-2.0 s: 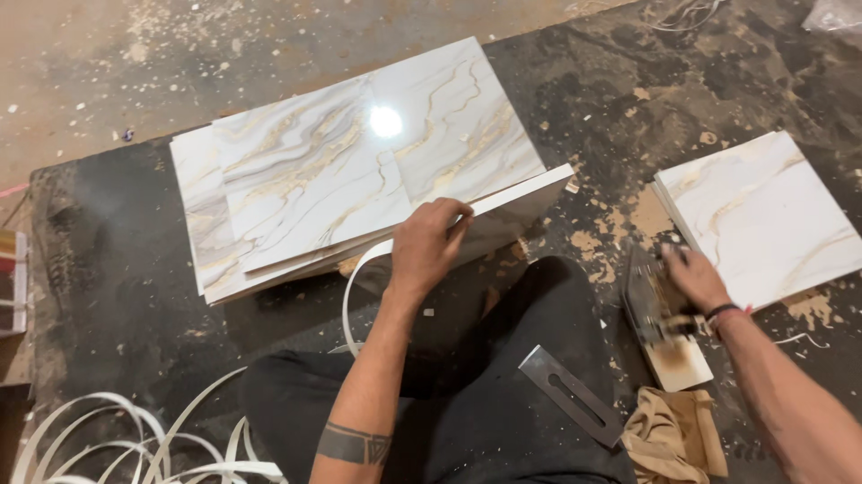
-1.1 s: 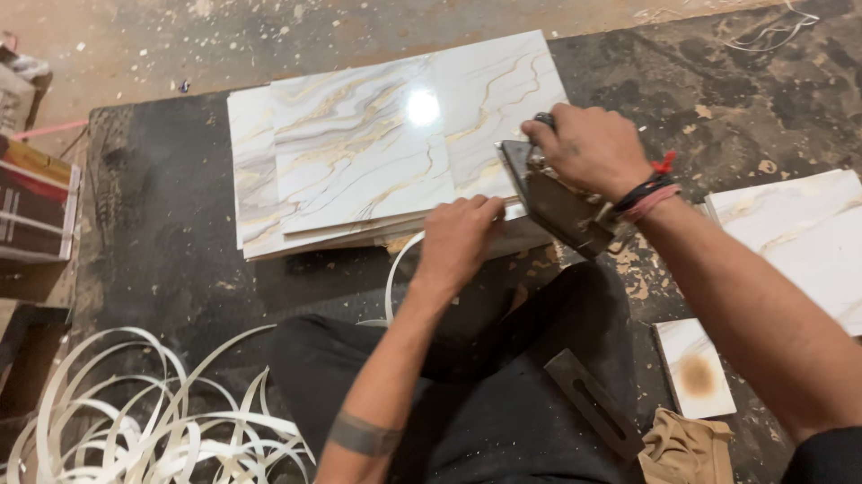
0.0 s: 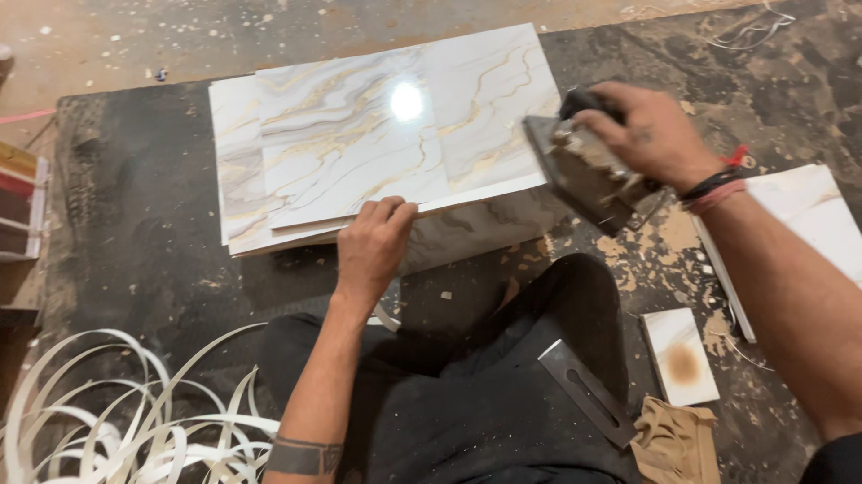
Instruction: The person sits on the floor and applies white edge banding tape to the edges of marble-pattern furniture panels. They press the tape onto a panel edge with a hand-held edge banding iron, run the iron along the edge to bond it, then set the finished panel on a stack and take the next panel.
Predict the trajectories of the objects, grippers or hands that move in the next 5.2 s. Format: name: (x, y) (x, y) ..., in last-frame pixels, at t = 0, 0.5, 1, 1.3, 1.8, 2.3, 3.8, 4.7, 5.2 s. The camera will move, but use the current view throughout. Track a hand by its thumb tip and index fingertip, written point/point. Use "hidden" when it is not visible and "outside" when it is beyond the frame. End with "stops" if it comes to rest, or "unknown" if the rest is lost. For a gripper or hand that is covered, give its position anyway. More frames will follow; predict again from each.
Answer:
metal iron with black handle: (593, 164) (585, 167) (456, 196) (475, 195) (646, 155) (425, 204) (393, 213) (456, 196) (676, 165)
marble-pattern furniture panel: (478, 219) (481, 221) (488, 218) (492, 221) (489, 221) (498, 216) (506, 218) (505, 217) (488, 222)
white edge banding strip: (438, 204) (441, 204) (405, 206) (411, 212) (456, 207) (395, 219) (549, 181) (420, 215) (476, 205)
left hand: (406, 218)/(410, 209) (405, 219)/(411, 208) (383, 213)/(383, 201) (382, 228)/(380, 214) (383, 235)/(380, 219) (385, 227)/(377, 213) (385, 232)/(385, 214) (382, 234)/(380, 219) (369, 240)/(366, 224)
right hand: (583, 119)/(585, 103) (579, 112)/(589, 101) (444, 140)/(460, 126) (466, 144)/(480, 135) (656, 94)/(678, 88) (419, 147)/(439, 135) (390, 167)/(392, 138) (459, 156)/(460, 128) (685, 131)/(689, 119)

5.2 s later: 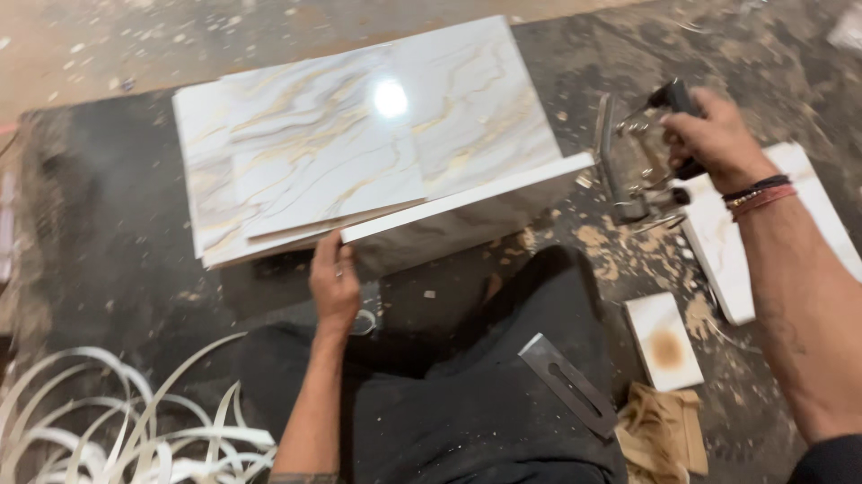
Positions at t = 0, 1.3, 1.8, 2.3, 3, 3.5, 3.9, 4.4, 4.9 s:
metal iron with black handle: (644, 155) (637, 340) (637, 340) (637, 340) (637, 340) (637, 340) (637, 340) (637, 340) (654, 334)
marble-pattern furniture panel: (465, 219) (474, 219) (482, 212) (485, 219) (491, 204) (455, 214) (448, 209) (440, 221) (472, 212)
white edge banding strip: (451, 203) (445, 206) (471, 196) (485, 197) (388, 195) (445, 199) (424, 186) (423, 204) (500, 182)
left hand: (344, 244)/(340, 228) (356, 242)/(354, 226) (360, 239)/(361, 222) (361, 240)/(364, 222) (341, 253)/(334, 250) (365, 214)/(359, 210) (348, 198)/(344, 186) (346, 237)/(344, 220) (491, 190)/(485, 190)
right hand: (655, 119)/(660, 106) (495, 164)/(486, 153) (348, 214)/(340, 179) (395, 242)/(382, 180) (421, 200)/(401, 174) (541, 192)/(547, 173) (536, 189)/(536, 165) (536, 176)/(535, 158) (528, 187)/(527, 164)

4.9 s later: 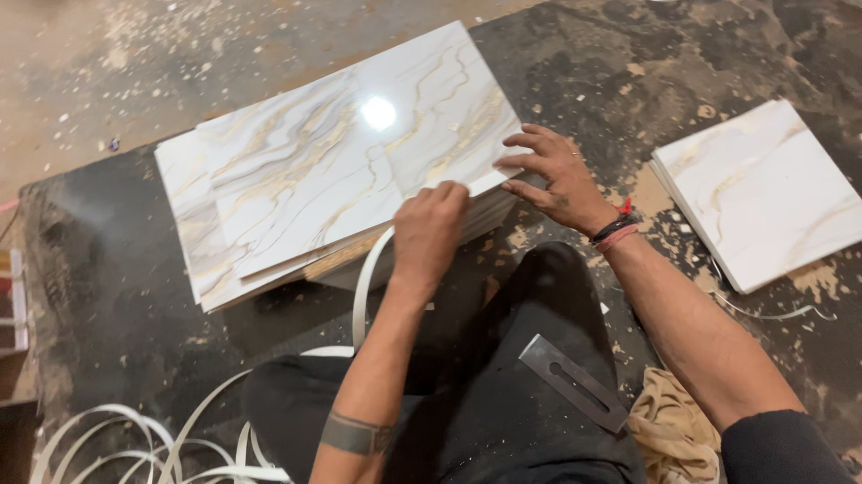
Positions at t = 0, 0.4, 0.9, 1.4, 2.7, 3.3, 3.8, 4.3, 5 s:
metal iron with black handle: (657, 317) (669, 311) (650, 268) (560, 146) (527, 148) (579, 133) (479, 166) (358, 229) (449, 189)
marble-pattern furniture panel: (451, 222) (455, 223) (454, 221) (430, 228) (410, 240) (415, 235) (408, 242) stops
white edge banding strip: (474, 188) (458, 187) (387, 234) (392, 225) (376, 222) (392, 220) (374, 230) (334, 259) (369, 235)
left hand: (466, 198)/(460, 199) (456, 198)/(448, 198) (462, 197)/(455, 200) (462, 187)/(459, 190) (314, 257)/(307, 246) (315, 265)/(309, 253) stops
right hand: (503, 189)/(499, 166) (657, 273)/(677, 279) (644, 221)/(651, 226) (553, 79)/(563, 83) (513, 84)/(540, 82) (596, 69)/(600, 83) (472, 100)/(491, 96) (352, 183)/(371, 175) (445, 130)/(461, 118)

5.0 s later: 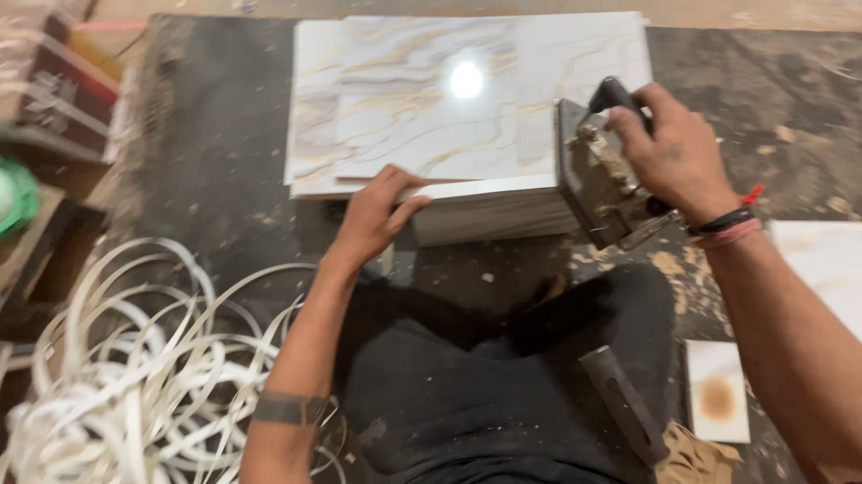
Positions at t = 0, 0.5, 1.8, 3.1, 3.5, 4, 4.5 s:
metal iron with black handle: (609, 171) (432, 184) (429, 183) (432, 181) (502, 171) (673, 165) (385, 197)
white edge banding strip: (492, 186) (398, 192) (409, 192) (573, 177) (451, 190) (508, 186) (524, 189)
left hand: (427, 199)/(422, 185) (393, 178)/(397, 191) (411, 184)/(408, 191) (378, 237)/(363, 201) (422, 213)/(418, 192) (429, 211)/(422, 193) (416, 207)/(417, 195)
right hand: (615, 112)/(630, 107) (426, 121)/(449, 119) (436, 121)/(459, 116) (430, 120)/(457, 114) (498, 122)/(516, 121) (699, 105)/(713, 107) (368, 146)/(391, 132)

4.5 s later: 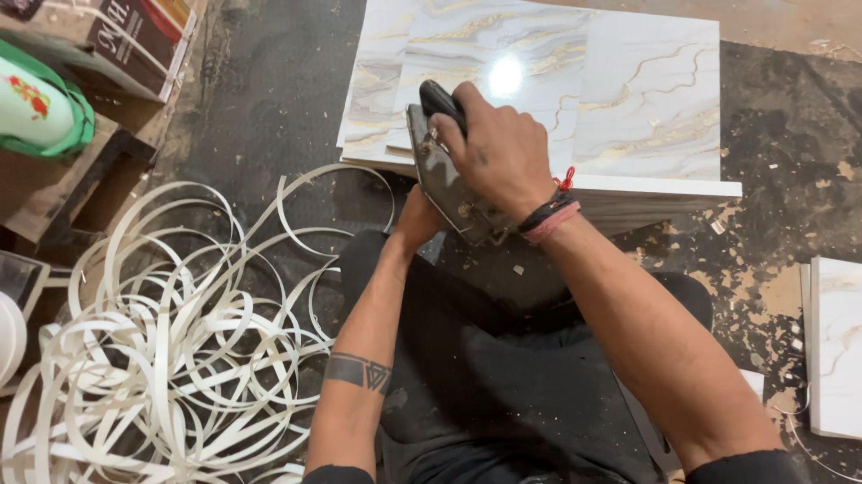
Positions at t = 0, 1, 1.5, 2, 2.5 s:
metal iron with black handle: (454, 168) (764, 373) (750, 395) stops
marble-pattern furniture panel: (579, 204) (586, 207) (591, 196) (598, 198) (590, 207)
white edge banding strip: (586, 183) (607, 191) (604, 176) (614, 179) (585, 190)
left hand: (466, 187)/(467, 176) (428, 182)/(431, 169) (442, 188)/(439, 151) (475, 196)/(478, 175) (480, 201)/(482, 185)
right hand: (439, 117)/(462, 106) (753, 350)/(776, 332) (779, 221)/(774, 206) (468, 169)/(475, 118) (607, 165)/(598, 140)

